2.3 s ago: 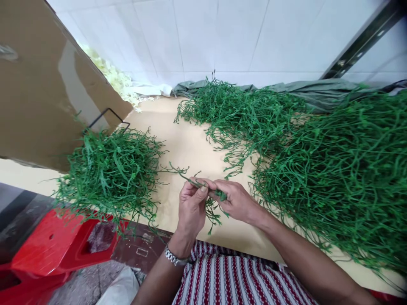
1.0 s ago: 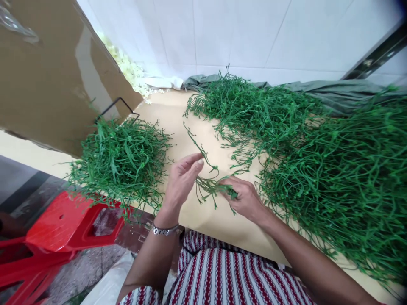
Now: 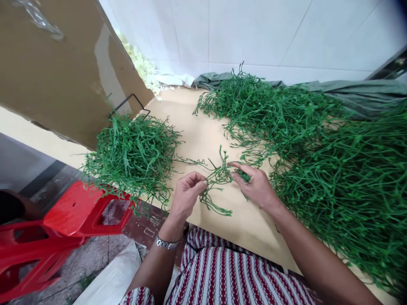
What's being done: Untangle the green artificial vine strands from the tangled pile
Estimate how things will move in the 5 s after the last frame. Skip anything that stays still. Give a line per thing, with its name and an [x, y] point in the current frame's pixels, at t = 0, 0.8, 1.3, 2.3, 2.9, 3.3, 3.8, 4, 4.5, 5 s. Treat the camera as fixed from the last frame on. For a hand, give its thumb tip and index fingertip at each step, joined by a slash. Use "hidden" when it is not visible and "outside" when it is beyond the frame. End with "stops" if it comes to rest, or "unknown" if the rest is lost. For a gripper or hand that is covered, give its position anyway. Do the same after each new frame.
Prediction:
small tangled cluster of green vine strands: [217, 178] [227, 177] [226, 180] [216, 168] [218, 169] [211, 165] [215, 164] [219, 166] [219, 165] [218, 160]
bundle of aligned green vine strands: [243, 176] [228, 202] [230, 206] [231, 199] [236, 196] [238, 197] [236, 196] [234, 200] [241, 204] [245, 195]
left hand: [208, 182]/[205, 185] [221, 183]/[216, 186] [216, 178]/[216, 182] [220, 179]/[219, 188] [221, 179]/[219, 183] [217, 175]/[215, 178] [217, 169]/[217, 177] [219, 171]/[217, 177] [220, 169]/[218, 177] [220, 165]/[217, 175]
right hand: [234, 173]/[229, 168] [229, 200]/[224, 195] [235, 195]/[225, 197] [229, 194]/[224, 184] [224, 196]/[223, 190] [228, 195]/[226, 192] [227, 194]/[226, 195] [226, 198]/[228, 203] [226, 204]/[243, 209] [229, 202]/[237, 202]

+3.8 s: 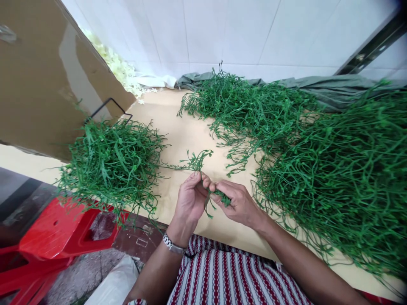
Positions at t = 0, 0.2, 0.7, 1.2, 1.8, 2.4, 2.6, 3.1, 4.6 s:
small tangled cluster of green vine strands: [200, 168] [204, 169] [204, 168] [201, 163] [204, 161] [201, 157] [200, 146] [208, 164] [206, 172]
bundle of aligned green vine strands: [223, 198] [222, 202] [227, 206] [230, 196] [232, 199] [230, 209] [239, 211] [246, 197] [269, 178]
left hand: [202, 173]/[202, 181] [205, 174]/[203, 181] [206, 172]/[204, 181] [204, 169]/[201, 179] [209, 168]/[207, 178] [199, 159]/[195, 170] [199, 153]/[196, 163] [210, 178]/[213, 178] [203, 180]/[201, 187]
right hand: [213, 197]/[213, 198] [213, 201]/[216, 206] [213, 208]/[230, 212] [215, 205]/[224, 205] [217, 201]/[223, 207] [216, 216]/[224, 228] [224, 216]/[231, 228] [236, 195]/[240, 202] [254, 173]/[250, 173]

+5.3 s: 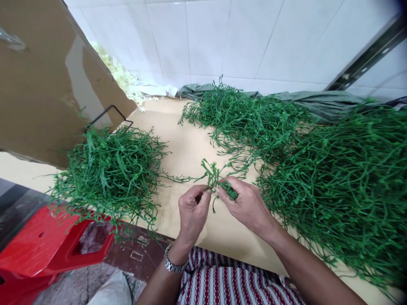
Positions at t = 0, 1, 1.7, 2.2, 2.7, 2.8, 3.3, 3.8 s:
small tangled cluster of green vine strands: [212, 178] [213, 181] [214, 181] [214, 184] [202, 184] [210, 183] [209, 178] [207, 176]
bundle of aligned green vine strands: [230, 191] [234, 196] [230, 187] [231, 192] [226, 211] [236, 206] [274, 191] [225, 199]
left hand: [210, 192]/[213, 193] [211, 186]/[207, 196] [217, 188]/[210, 193] [217, 186]/[213, 193] [212, 183]/[206, 188] stops
right hand: [221, 189]/[220, 189] [220, 190]/[218, 192] [218, 184]/[221, 190] [218, 188]/[223, 195] [214, 203]/[216, 208] [219, 201]/[219, 205] [256, 189]/[253, 186] [231, 199]/[218, 194]

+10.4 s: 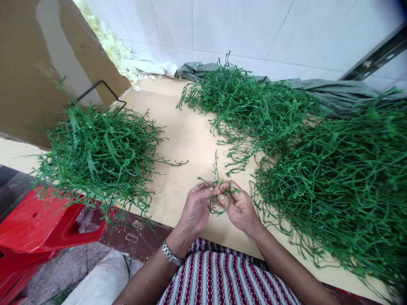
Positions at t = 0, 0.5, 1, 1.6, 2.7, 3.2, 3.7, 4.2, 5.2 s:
small tangled cluster of green vine strands: [218, 191] [215, 190] [217, 188] [215, 184] [221, 181] [218, 179] [218, 177] [220, 177] [217, 183]
left hand: [216, 191]/[210, 187] [209, 183]/[203, 184] [210, 179]/[206, 182] [211, 177]/[205, 182] [217, 181]/[209, 180] [214, 178]/[208, 179] [215, 186]/[209, 181] stops
right hand: [219, 195]/[219, 196] [225, 193]/[222, 194] [227, 191]/[222, 191] [224, 188]/[220, 195] [237, 186]/[235, 189] [228, 183]/[227, 183] [235, 181]/[234, 170] [220, 186]/[219, 187] [215, 207]/[216, 173]

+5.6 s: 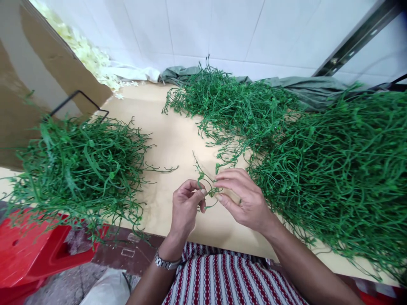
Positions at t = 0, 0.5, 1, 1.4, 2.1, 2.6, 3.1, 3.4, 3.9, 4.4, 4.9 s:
small tangled cluster of green vine strands: [209, 186] [207, 186] [209, 186] [210, 187] [214, 184] [210, 193] [209, 194] [211, 193] [215, 195] [217, 198] [218, 198]
left hand: [207, 189]/[202, 191] [206, 192]/[201, 189] [207, 190]/[201, 188] [208, 190]/[202, 188] [215, 191]/[210, 191] [210, 196]/[209, 197] [212, 197]/[210, 200] [212, 198]/[212, 200] [214, 202]/[213, 202] [216, 202]/[220, 205] [214, 199]/[218, 208]
right hand: [220, 194]/[213, 187] [227, 203]/[217, 199] [219, 200]/[214, 193] [219, 196]/[216, 193] [218, 188]/[215, 189] [224, 194]/[215, 197] [218, 199]/[212, 198] [218, 198]/[217, 199] [217, 197]/[219, 199] [225, 187]/[221, 199] [219, 201]/[220, 197]

